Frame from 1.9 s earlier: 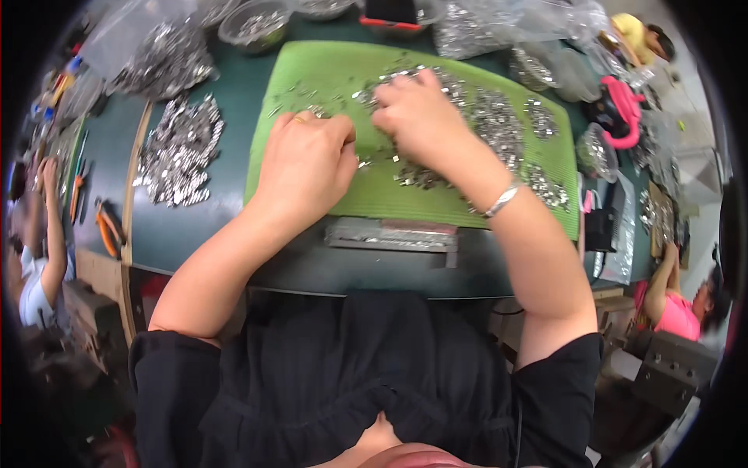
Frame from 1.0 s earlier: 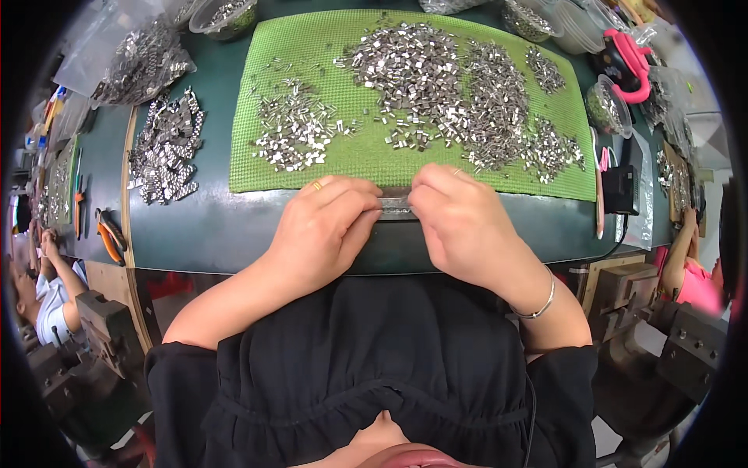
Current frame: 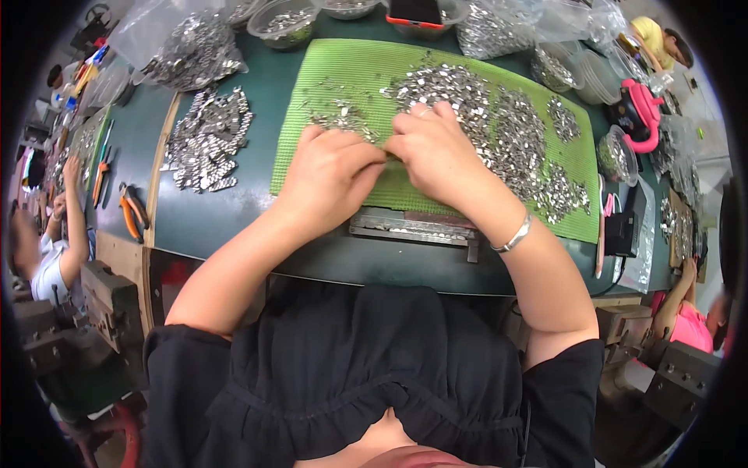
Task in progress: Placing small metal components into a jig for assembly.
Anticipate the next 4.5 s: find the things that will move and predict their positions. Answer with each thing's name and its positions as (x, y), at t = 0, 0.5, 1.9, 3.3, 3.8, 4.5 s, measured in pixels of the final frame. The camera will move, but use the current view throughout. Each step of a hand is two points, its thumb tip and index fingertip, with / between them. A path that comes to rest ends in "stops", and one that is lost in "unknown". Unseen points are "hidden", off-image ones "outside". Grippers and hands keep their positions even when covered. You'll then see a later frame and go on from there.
dark metal jig base: (414, 230) (414, 230) (414, 230) (414, 230) (412, 227) (608, 356)
long metal jig insert tray: (411, 225) (411, 225) (411, 225) (411, 225) (410, 222) (611, 351)
left hand: (375, 170)/(375, 166) (393, 229)/(394, 220) (411, 229)/(413, 220) (389, 236)/(405, 215) (364, 232)/(372, 199) (603, 313)/(621, 297)
right hand: (403, 154)/(400, 157) (406, 169)/(401, 166) (435, 246)/(435, 237) (429, 232)/(432, 230) (464, 264)/(480, 206) (567, 379)/(591, 371)

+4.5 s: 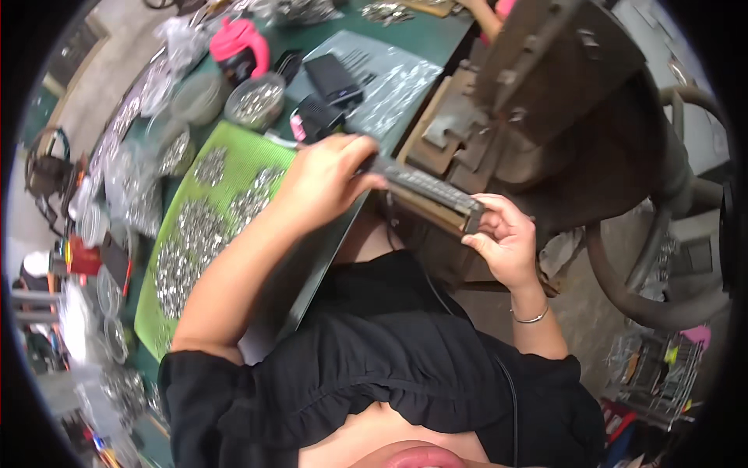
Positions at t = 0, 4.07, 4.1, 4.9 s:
dark metal jig base: (425, 197) (260, 333) (259, 331) (245, 308)
long metal jig insert tray: (425, 187) (257, 335) (256, 333) (205, 384)
left hand: (381, 183)/(371, 151) (267, 350)/(239, 349) (269, 350)/(246, 351) (205, 394)/(185, 394)
right hand: (462, 237)/(469, 199) (277, 323)/(267, 310) (279, 322)/(267, 310) (269, 281)/(246, 267)

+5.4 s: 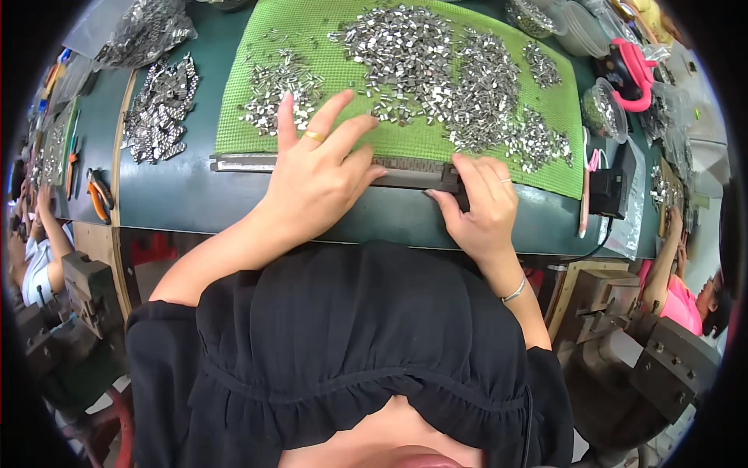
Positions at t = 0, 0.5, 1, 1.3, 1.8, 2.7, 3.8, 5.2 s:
dark metal jig base: (400, 174) (396, 180) (397, 178) (397, 176) (379, 175) stops
left hand: (371, 171)/(358, 159) (178, 86)/(161, 73) (369, 201)/(349, 136) (350, 188)/(330, 128) (336, 164)/(336, 147) (318, 139)/(321, 130) (362, 167)/(365, 160) (305, 134)/(311, 126)
right hand: (434, 193)/(453, 158) (423, 200)/(442, 162) (425, 191)/(443, 157) (425, 192)/(446, 158) (404, 144)/(387, 130) (374, 120)/(368, 127) (406, 173)/(403, 165) (381, 130)/(380, 126)

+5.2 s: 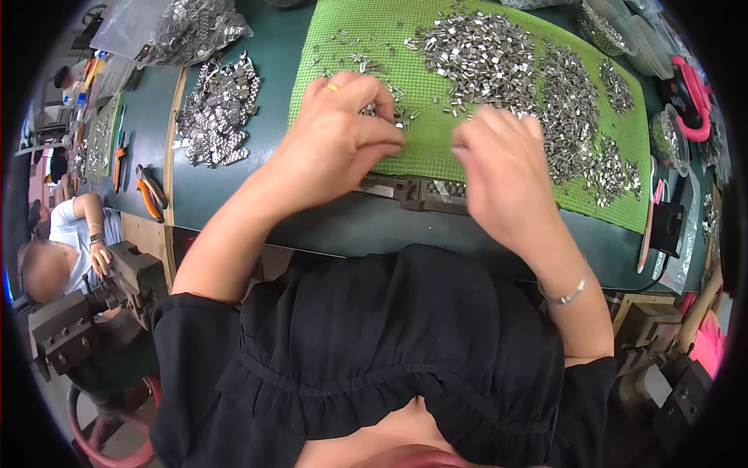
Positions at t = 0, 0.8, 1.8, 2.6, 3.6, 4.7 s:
left hand: (382, 150)/(389, 142) (434, 193)/(444, 185) (441, 230)/(447, 158) (392, 146)/(397, 139) (385, 146)/(383, 141) (392, 150)/(398, 141)
right hand: (464, 153)/(464, 150) (485, 208)/(486, 201) (480, 198)/(485, 195) (438, 144)/(433, 140) (496, 203)/(497, 198) (487, 200)/(498, 198)

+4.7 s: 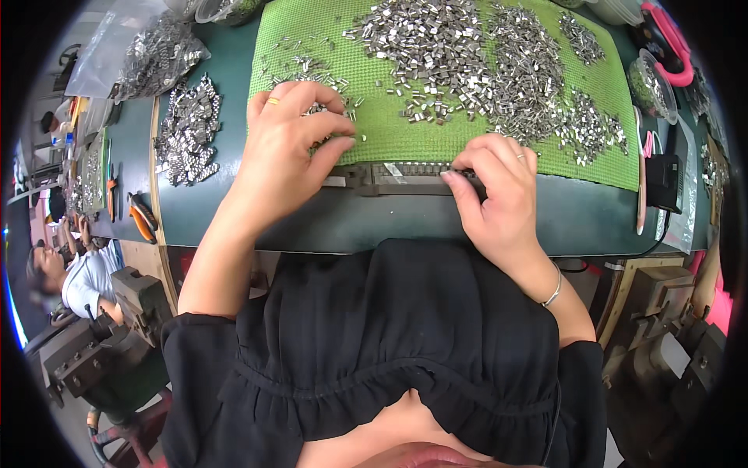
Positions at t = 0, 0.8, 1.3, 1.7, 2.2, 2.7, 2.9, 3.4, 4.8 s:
left hand: (342, 142)/(346, 132) (432, 171)/(438, 165) (437, 173)/(436, 157) (547, 153)/(543, 145) (535, 146)/(539, 143) (539, 147)/(540, 147) (540, 148)/(541, 146) (547, 148)/(545, 146) (529, 155)/(557, 122)
right hand: (450, 176)/(460, 172) (514, 188)/(525, 177) (583, 171)/(584, 153) (561, 166)/(566, 161) (560, 161)/(563, 162) (572, 171)/(565, 158) (564, 166)/(563, 158) (566, 174)/(566, 169) (587, 176)/(591, 165)

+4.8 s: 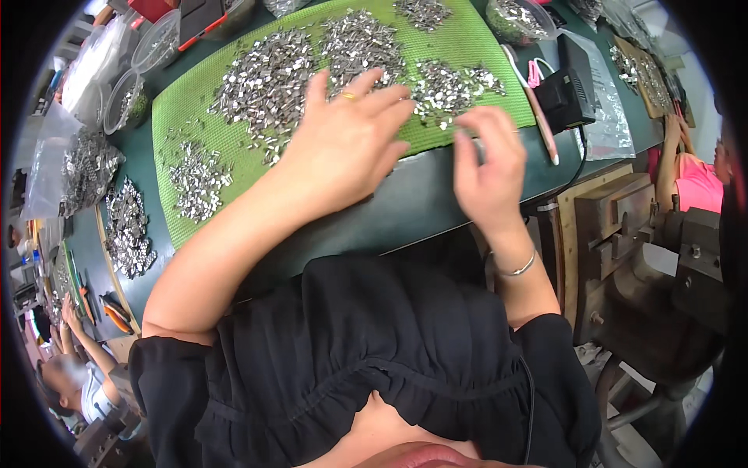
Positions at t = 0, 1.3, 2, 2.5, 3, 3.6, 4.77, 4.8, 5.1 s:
left hand: (392, 145)/(407, 102) (391, 134)/(391, 131) (384, 133)/(387, 127) (292, 196)/(287, 190) (327, 198)/(324, 191) (318, 159)/(308, 108) (273, 166)/(278, 164) (271, 166)/(278, 165) (272, 180)/(276, 177)
right hand: (461, 136)/(458, 124) (499, 99)/(504, 96) (497, 125)/(492, 115) (490, 109)/(492, 106) (361, 186)/(360, 181) (357, 168)/(356, 165) (328, 188)/(320, 179) (327, 189)/(318, 179) (326, 164)/(328, 158)

